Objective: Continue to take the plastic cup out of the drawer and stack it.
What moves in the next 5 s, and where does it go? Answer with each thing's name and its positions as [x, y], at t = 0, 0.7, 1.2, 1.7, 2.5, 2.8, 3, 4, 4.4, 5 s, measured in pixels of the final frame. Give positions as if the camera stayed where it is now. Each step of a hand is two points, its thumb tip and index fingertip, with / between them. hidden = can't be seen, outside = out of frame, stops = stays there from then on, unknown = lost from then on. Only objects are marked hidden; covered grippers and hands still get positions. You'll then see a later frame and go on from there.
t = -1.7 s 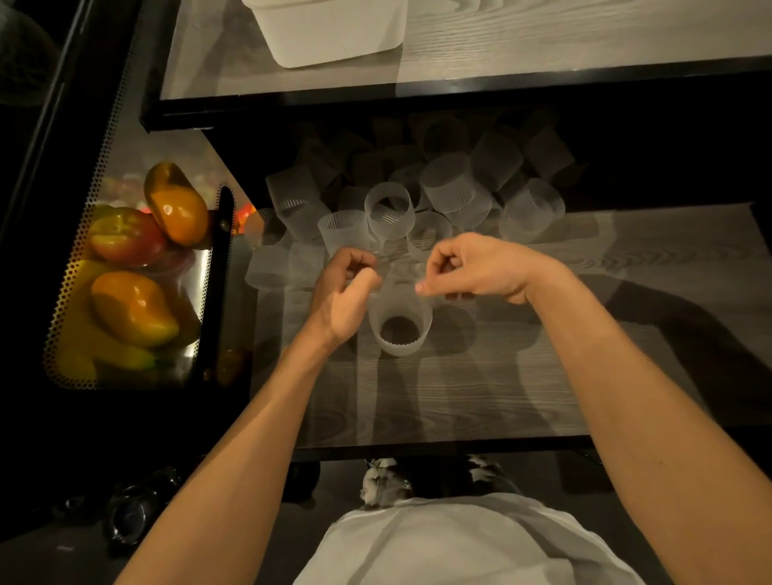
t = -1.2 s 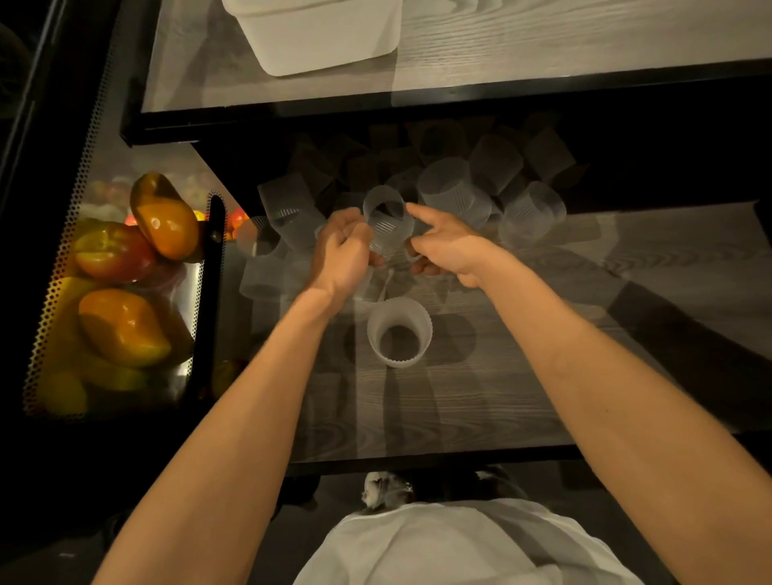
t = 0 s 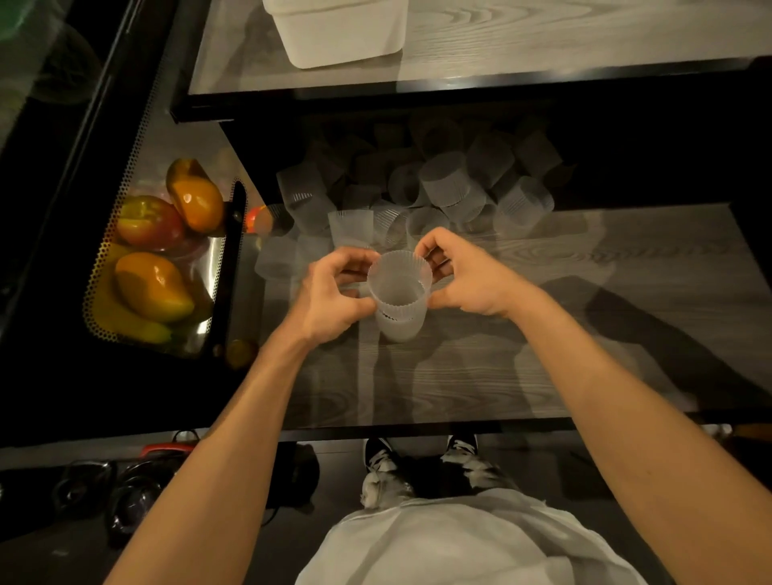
translucent ribbed plastic cup: [445, 179] [445, 179] [445, 170] [447, 180] [434, 210] [432, 224] [425, 232] [422, 219] [420, 228] hidden
translucent ribbed plastic cup: [469, 203] [469, 203] [469, 203] [469, 203] [470, 219] [472, 225] [469, 235] [466, 212] [441, 188] [442, 204]
left hand: [383, 303]/[377, 258] [427, 224]/[399, 204] [471, 165]/[424, 184] [448, 177]/[421, 187] [449, 206]/[411, 204] [415, 223]/[400, 207] [403, 220]/[402, 218] [400, 206]/[395, 204] [400, 204]/[402, 203] [426, 176]/[423, 201]
right hand: [419, 307]/[415, 263] [470, 241]/[473, 219] [481, 183]/[469, 218] [480, 191]/[469, 218] [476, 210]/[477, 227] [475, 220]/[479, 235] [474, 229]/[479, 243] [469, 222]/[488, 209] [441, 215]/[460, 190] [443, 228]/[460, 198]

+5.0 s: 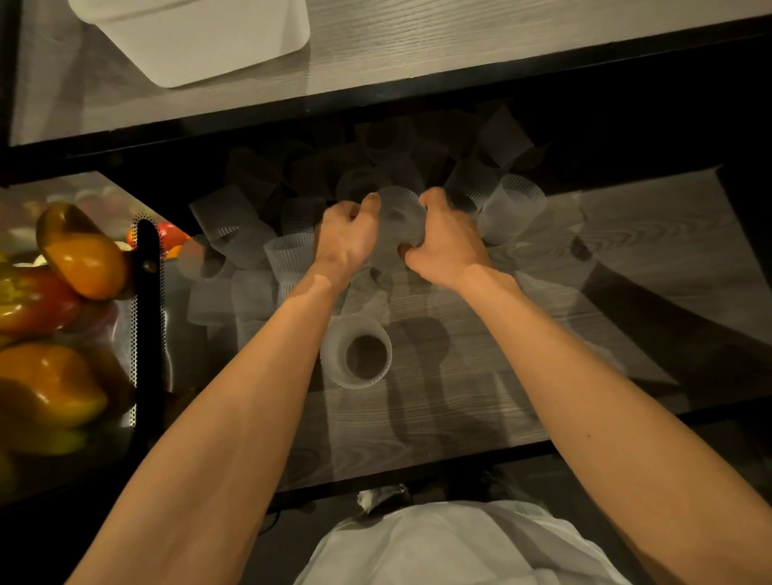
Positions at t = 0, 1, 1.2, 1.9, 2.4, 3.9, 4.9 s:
translucent ribbed plastic cup: hidden [445, 260] [457, 262] [414, 248] [401, 276] hidden hidden
left hand: [372, 192]/[373, 225] [417, 235]/[405, 249] [449, 247]/[435, 247] [404, 206]/[406, 223] [380, 251]/[389, 247] [439, 209]/[423, 222] [506, 204]/[489, 216]
right hand: [401, 251]/[417, 212] [466, 245]/[463, 230] [465, 272]/[469, 251] [435, 226]/[427, 239] [421, 255]/[414, 256] [472, 218]/[465, 229] [532, 223]/[539, 208]

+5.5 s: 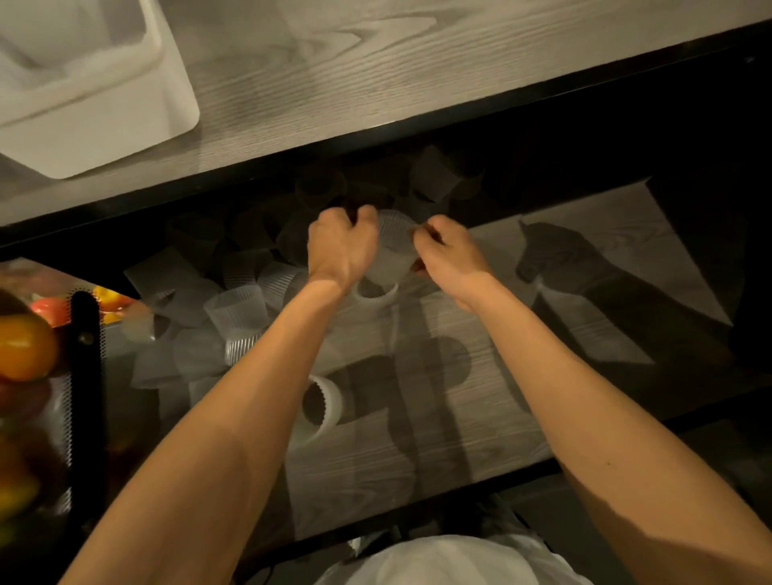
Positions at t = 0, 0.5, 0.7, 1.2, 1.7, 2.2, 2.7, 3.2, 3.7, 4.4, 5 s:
translucent ribbed plastic cup: [390, 245] [384, 268] [384, 263] [310, 297] [288, 363] [286, 376] hidden hidden hidden hidden hidden
translucent ribbed plastic cup: [236, 310] [236, 310] [236, 310] [236, 310] [236, 310] [236, 310] [236, 310] [236, 315] [225, 336] [267, 410] hidden
left hand: [363, 205]/[365, 235] [366, 255]/[364, 281] [366, 246]/[362, 259] [246, 260]/[264, 278] [219, 351]/[242, 362] [216, 376]/[238, 382] [204, 372]/[206, 354] [207, 328]/[205, 310] [155, 343]/[167, 321] [214, 411]/[221, 385] [230, 354]/[219, 336]
right hand: [414, 225]/[413, 241] [399, 258]/[401, 260] [398, 246]/[400, 252] [308, 266]/[330, 287] [282, 384]/[297, 372] [276, 409]/[298, 391] [285, 326]/[297, 334] [243, 308]/[249, 291] [219, 341]/[227, 300] [280, 447]/[267, 392] [275, 341]/[260, 344]

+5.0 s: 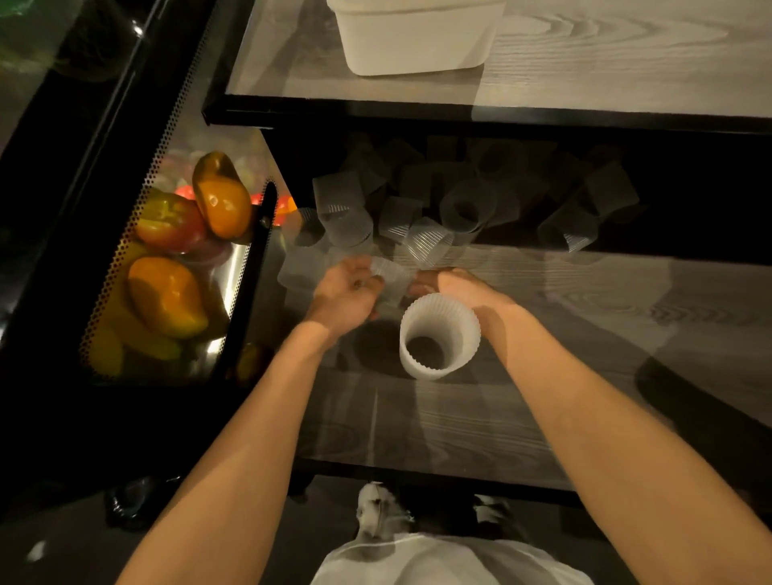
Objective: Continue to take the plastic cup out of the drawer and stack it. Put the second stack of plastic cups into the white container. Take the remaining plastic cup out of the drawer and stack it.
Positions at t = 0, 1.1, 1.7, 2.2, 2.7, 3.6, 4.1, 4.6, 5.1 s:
stack of translucent plastic cups: [438, 337] [438, 337] [431, 332] [443, 301] [501, 20] outside outside outside outside
translucent ribbed plastic cup: [388, 285] [445, 324] hidden hidden hidden hidden hidden hidden hidden
left hand: [381, 279]/[372, 262] [420, 359]/[417, 291] [411, 394]/[408, 305] [440, 358]/[424, 293] [502, 65]/outside outside outside [452, 56]/[446, 77] [353, 288]/[344, 278]
right hand: [423, 283]/[407, 282] [462, 364]/[459, 298] [467, 386]/[460, 287] [455, 358]/[453, 296] [546, 74]/outside outside outside [468, 32]/[465, 27] [391, 269]/[378, 255]

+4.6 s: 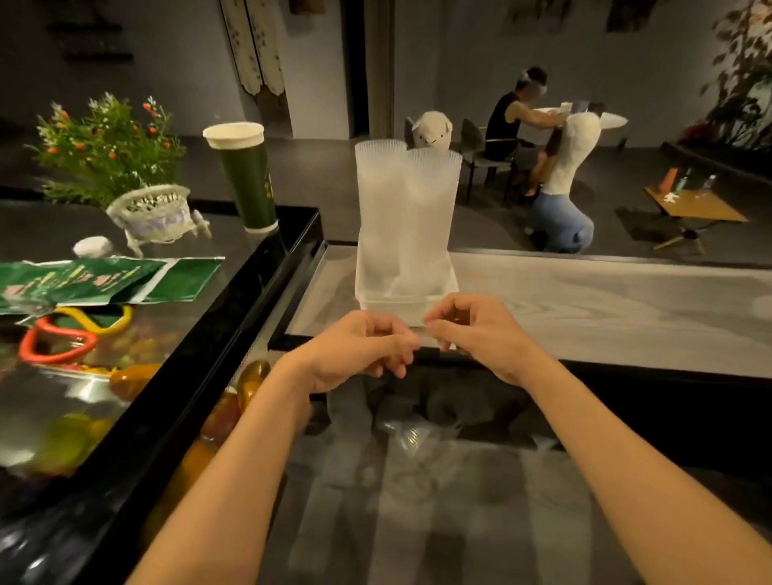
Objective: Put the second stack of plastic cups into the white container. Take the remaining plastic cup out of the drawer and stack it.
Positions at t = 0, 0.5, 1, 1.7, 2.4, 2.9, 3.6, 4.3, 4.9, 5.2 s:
translucent ribbed plastic cup: [343, 463] [343, 463] [355, 478] [401, 506] [409, 515] stops
translucent ribbed plastic cup: [413, 434] [413, 434] [413, 434] [413, 440] [410, 447] [402, 489] hidden hidden hidden hidden
translucent ribbed plastic cup: [446, 410] [446, 410] [446, 410] [446, 410] [446, 410] [446, 410] [446, 410] [455, 436] [456, 459] [456, 451]
left hand: [418, 342]/[416, 349] [350, 483]/[342, 473] [343, 476]/[346, 484] [392, 463]/[392, 465] [395, 434]/[399, 425] [378, 472]/[383, 466] [398, 459]/[397, 437] [443, 408]/[436, 430] [446, 437]/[432, 438] [449, 441]/[435, 430]
right hand: [427, 327]/[426, 325] [383, 466]/[372, 452] [362, 480]/[372, 462] [440, 475]/[430, 434] [427, 444]/[422, 428] [428, 487]/[417, 476] [454, 446]/[455, 435] [466, 422]/[470, 429] [465, 450]/[465, 455] [467, 455]/[472, 443]

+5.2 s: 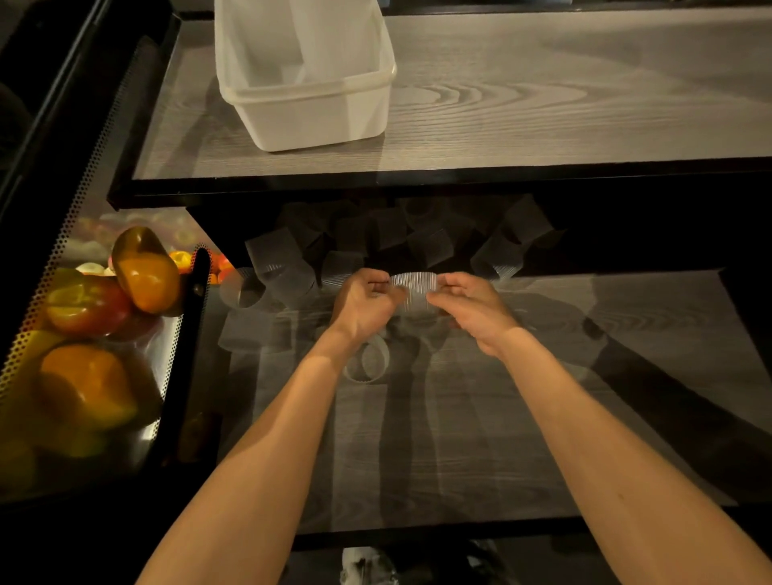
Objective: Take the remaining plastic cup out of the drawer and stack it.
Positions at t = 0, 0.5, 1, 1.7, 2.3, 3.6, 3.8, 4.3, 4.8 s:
translucent ribbed plastic cup: [414, 293] [424, 304] [423, 310] [417, 297] [369, 341] hidden hidden hidden hidden
translucent ribbed plastic cup: [242, 330] [242, 330] [242, 330] [242, 330] [242, 330] [257, 327] [272, 339] [353, 329] [366, 349]
left hand: [405, 284]/[388, 274] [411, 313]/[402, 287] [407, 326]/[406, 306] [415, 320]/[399, 286] [369, 355]/[350, 320] [262, 337]/[236, 333] [248, 318]/[244, 327] [320, 320]/[328, 322] [338, 335]/[344, 332]
right hand: [425, 295]/[431, 281] [439, 321]/[443, 292] [440, 336]/[444, 302] [420, 321]/[436, 290] [398, 350]/[395, 335] [268, 345]/[274, 318] [280, 332]/[280, 319] [368, 309]/[375, 322] [389, 330]/[387, 341]

